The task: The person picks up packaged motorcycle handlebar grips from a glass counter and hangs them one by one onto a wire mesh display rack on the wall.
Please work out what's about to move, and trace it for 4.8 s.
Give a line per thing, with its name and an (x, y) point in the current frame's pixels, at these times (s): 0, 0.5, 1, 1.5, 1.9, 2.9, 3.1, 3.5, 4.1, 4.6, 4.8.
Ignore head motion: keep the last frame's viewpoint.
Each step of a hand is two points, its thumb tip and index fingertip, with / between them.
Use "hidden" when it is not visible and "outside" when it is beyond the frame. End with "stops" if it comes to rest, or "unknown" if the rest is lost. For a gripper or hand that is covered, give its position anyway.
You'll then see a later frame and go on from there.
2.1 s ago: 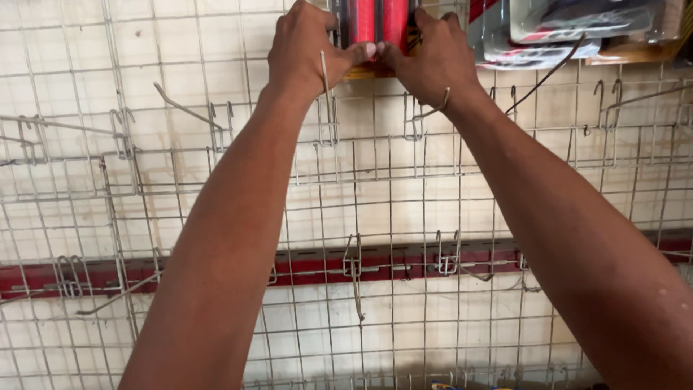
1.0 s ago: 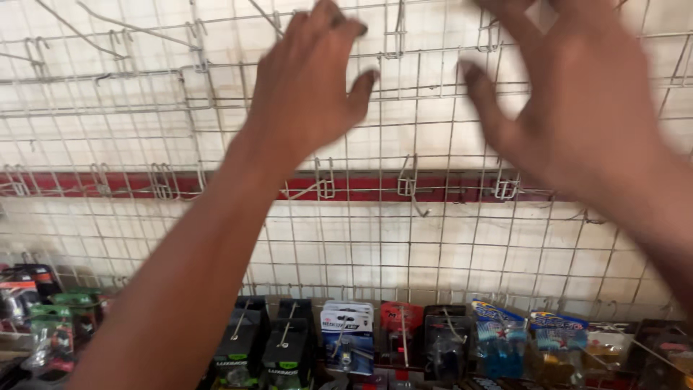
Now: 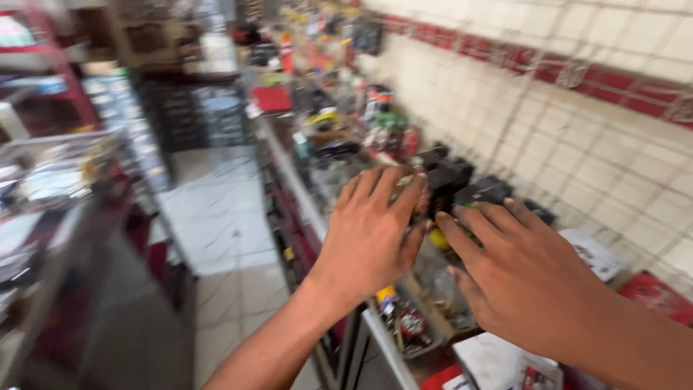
left hand: (419, 231)/(420, 179) (225, 332)/(199, 284) outside outside outside outside outside unknown
right hand: (460, 275)/(449, 219) (308, 343)/(292, 272) outside/(33, 374) outside outside outside unknown

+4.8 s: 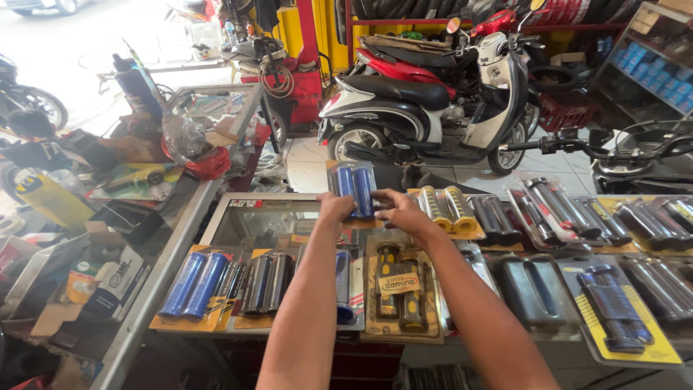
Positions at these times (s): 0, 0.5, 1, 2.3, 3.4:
blue handlebar grips pack: (353, 192) (393, 238) outside hidden hidden
left hand: (354, 203)/(323, 200) (382, 258)/(366, 230) outside outside unknown
right hand: (377, 215)/(373, 196) (403, 253)/(412, 227) outside unknown

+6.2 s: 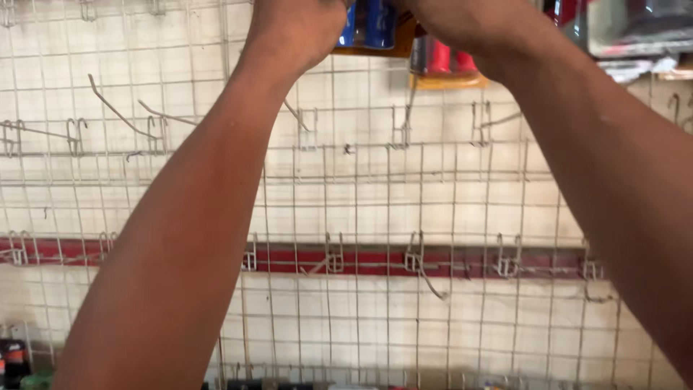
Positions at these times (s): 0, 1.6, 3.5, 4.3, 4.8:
blue handlebar grips pack: (368, 22) outside hidden hidden hidden
left hand: outside outside (142, 252)/(103, 212) unknown
right hand: outside/(391, 9) outside unknown

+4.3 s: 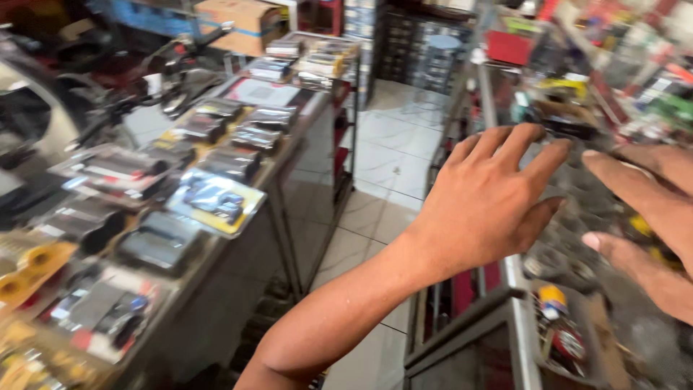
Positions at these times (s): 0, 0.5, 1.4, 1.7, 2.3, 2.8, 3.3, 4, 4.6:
yellow and black handlebar grips pack: (24, 271) (24, 271) (26, 243) (35, 252) outside (16, 198) outside outside outside
left hand: (554, 207)/(563, 143) (352, 204)/(334, 156) (7, 241)/outside (29, 259)/(13, 254) (29, 265)/(18, 267) (42, 221)/outside outside outside (10, 256)/outside
right hand: (600, 235)/(599, 153) (397, 219)/(374, 157) (117, 214)/(101, 185) (67, 238)/(68, 215) (41, 234)/(42, 225) (77, 216)/(74, 195) (89, 237)/(72, 233) (100, 265)/(54, 239) (121, 251)/(93, 214)

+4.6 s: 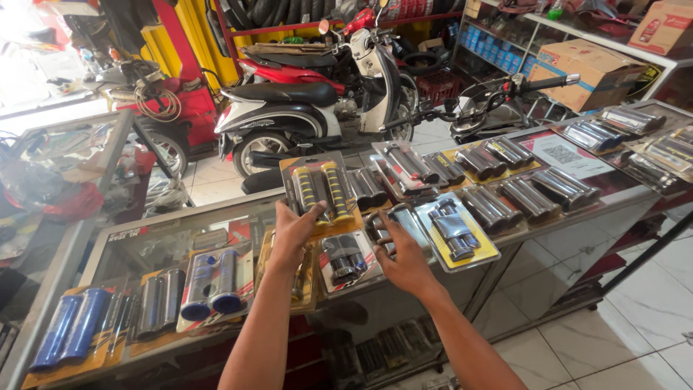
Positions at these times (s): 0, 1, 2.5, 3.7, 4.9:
yellow and black handlebar grips pack: (319, 194) (417, 211) (664, 377) outside outside
left hand: (324, 203)/(299, 198) (418, 224)/(393, 211) outside/(621, 352) outside outside
right hand: (377, 248)/(381, 207) (466, 257)/(495, 221) outside unknown

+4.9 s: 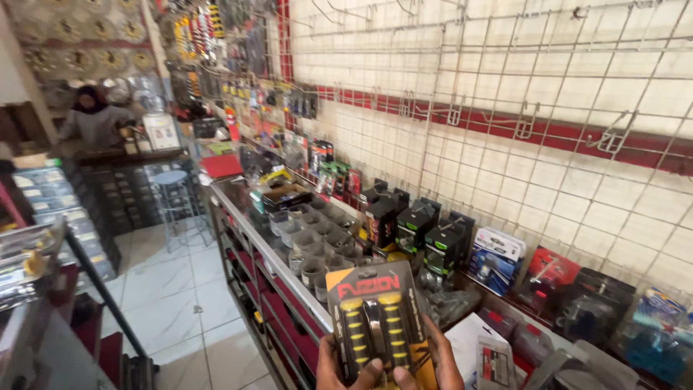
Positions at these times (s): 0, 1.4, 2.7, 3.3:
yellow and black handlebar grips pack: (378, 327) (381, 182) outside outside
left hand: (374, 357)/(350, 329) (369, 207)/(363, 184) outside (407, 9)/outside
right hand: (400, 356)/(424, 317) (384, 214)/(432, 165) outside outside

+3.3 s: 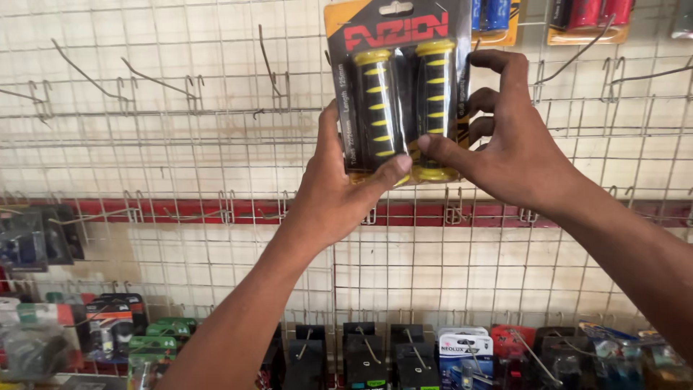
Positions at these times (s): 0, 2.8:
yellow and black handlebar grips pack: (403, 95) (330, 130)
left hand: (408, 161)/(349, 93) (335, 174)/(279, 120)

